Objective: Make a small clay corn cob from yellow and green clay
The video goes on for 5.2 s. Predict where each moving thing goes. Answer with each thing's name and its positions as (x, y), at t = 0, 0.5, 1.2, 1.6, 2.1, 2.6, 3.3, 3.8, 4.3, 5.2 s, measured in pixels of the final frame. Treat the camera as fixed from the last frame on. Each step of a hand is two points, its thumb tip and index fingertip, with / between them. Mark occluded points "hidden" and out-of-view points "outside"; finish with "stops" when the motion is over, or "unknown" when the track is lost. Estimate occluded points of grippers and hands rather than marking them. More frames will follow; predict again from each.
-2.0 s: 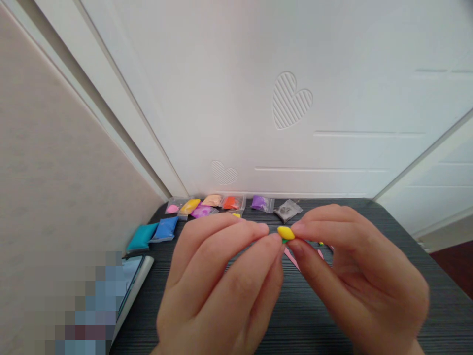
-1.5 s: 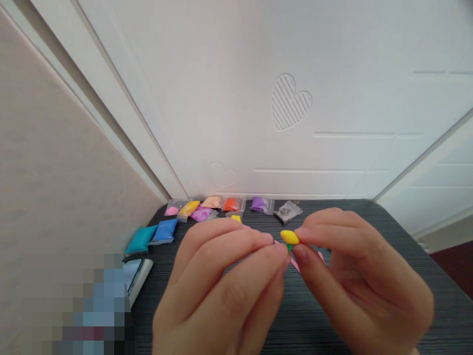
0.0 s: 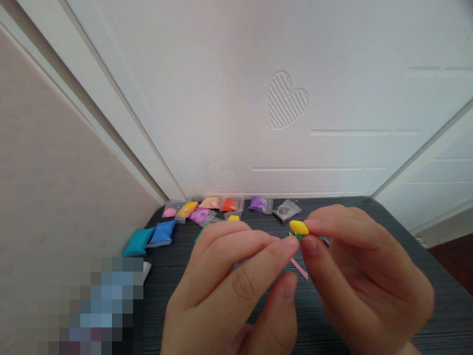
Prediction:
yellow clay corn cob with green husk: (299, 229) (283, 243) (272, 238) (277, 235) (284, 239) (277, 238) (277, 238) (277, 236) (276, 236) (279, 240)
left hand: (290, 276)/(300, 250) (260, 257)/(274, 235) (259, 254)/(270, 237) (268, 241)/(270, 229) (275, 243)/(279, 234) (271, 241)/(270, 225) (271, 245)/(274, 230) (272, 243)/(275, 226) (268, 243)/(271, 227) (277, 250)/(276, 225)
right hand: (306, 246)/(313, 224) (292, 259)/(292, 245) (294, 260)/(293, 233) (297, 264)/(297, 234) (293, 257)/(293, 232) (287, 258)/(283, 238) (291, 251)/(281, 241) (289, 256)/(283, 239) (288, 255)/(283, 236) (291, 262)/(292, 234)

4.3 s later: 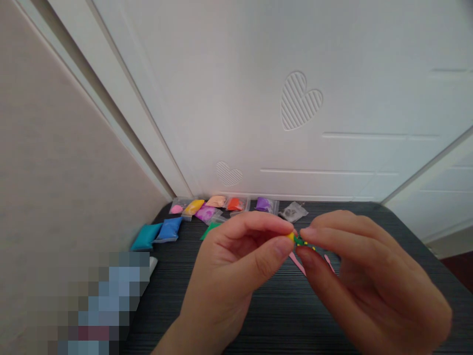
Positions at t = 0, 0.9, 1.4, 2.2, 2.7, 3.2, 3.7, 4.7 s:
yellow clay corn cob with green husk: (293, 239) (298, 243) (298, 240) (294, 232) (293, 230) (294, 229) (296, 229) (295, 234)
left hand: (284, 245)/(289, 229) (295, 252)/(297, 227) (298, 247)/(297, 226) (291, 238)/(289, 222) (290, 238)/(287, 223) (290, 237)/(287, 223) (292, 242)/(289, 227) (292, 245)/(288, 227)
right hand: (304, 259)/(302, 239) (307, 266)/(313, 237) (301, 260)/(305, 243) (305, 251)/(302, 236) (304, 250)/(300, 235) (306, 254)/(307, 230) (304, 251)/(304, 233) (304, 256)/(306, 239)

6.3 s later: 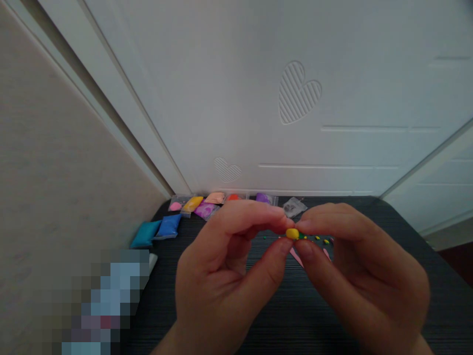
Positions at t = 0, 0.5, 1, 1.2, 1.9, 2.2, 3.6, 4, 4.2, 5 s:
yellow clay corn cob with green husk: (293, 234) (299, 243) (296, 253) (300, 245) (301, 240) (300, 239) (294, 232) (292, 234) (297, 235) (298, 235)
left hand: (287, 248)/(281, 218) (296, 256)/(283, 202) (295, 268)/(288, 200) (290, 259)/(280, 199) (289, 254)/(283, 202) (284, 256)/(285, 206) (283, 242)/(284, 212) (279, 238)/(279, 216) (280, 242)/(283, 222) (284, 242)/(294, 236)
right hand: (305, 251)/(301, 228) (319, 240)/(305, 233) (309, 256)/(300, 252) (311, 248)/(304, 244) (309, 244)/(306, 235) (310, 245)/(307, 237) (304, 241)/(295, 236) (303, 250)/(299, 234) (305, 248)/(303, 236) (306, 250)/(303, 236)

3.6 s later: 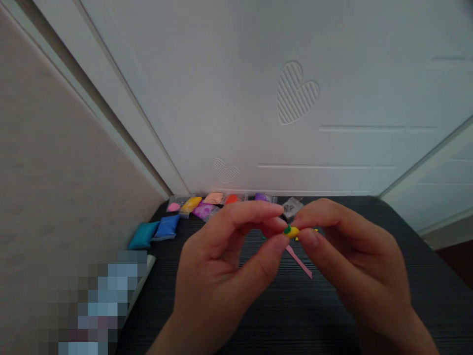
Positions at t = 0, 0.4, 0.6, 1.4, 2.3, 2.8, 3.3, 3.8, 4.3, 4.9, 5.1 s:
yellow clay corn cob with green husk: hidden hidden hidden hidden hidden hidden hidden hidden (264, 236) (242, 265) (244, 265)
left hand: (280, 242)/(280, 211) (276, 238)/(276, 215) (277, 241)/(280, 221) (281, 241)/(291, 235) (282, 244)/(290, 234) (285, 250)/(293, 237) (281, 246)/(290, 235) (285, 247)/(294, 239) (208, 211)/(219, 208) (160, 205)/(175, 204) (150, 205)/(167, 207)
right hand: (301, 240)/(292, 236) (300, 249)/(295, 234) (302, 248)/(300, 236) (303, 249)/(300, 236) (303, 251)/(300, 237) (303, 254)/(302, 239) (303, 256)/(300, 241) (305, 256)/(300, 242) (286, 235)/(278, 232) (255, 261)/(253, 263) (257, 256)/(253, 257)

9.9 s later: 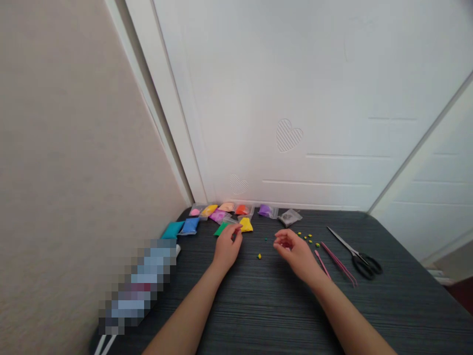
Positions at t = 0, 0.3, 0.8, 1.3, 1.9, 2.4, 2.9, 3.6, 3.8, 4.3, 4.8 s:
left hand: (240, 232)/(243, 227) (247, 234)/(249, 231) (249, 233)/(250, 234) stops
right hand: (277, 245)/(276, 237) (277, 249)/(274, 247) (276, 248)/(286, 256) (273, 250)/(280, 257) (272, 254)/(278, 258) (272, 252)/(277, 257) (273, 251)/(278, 259) (274, 250)/(276, 253) stops

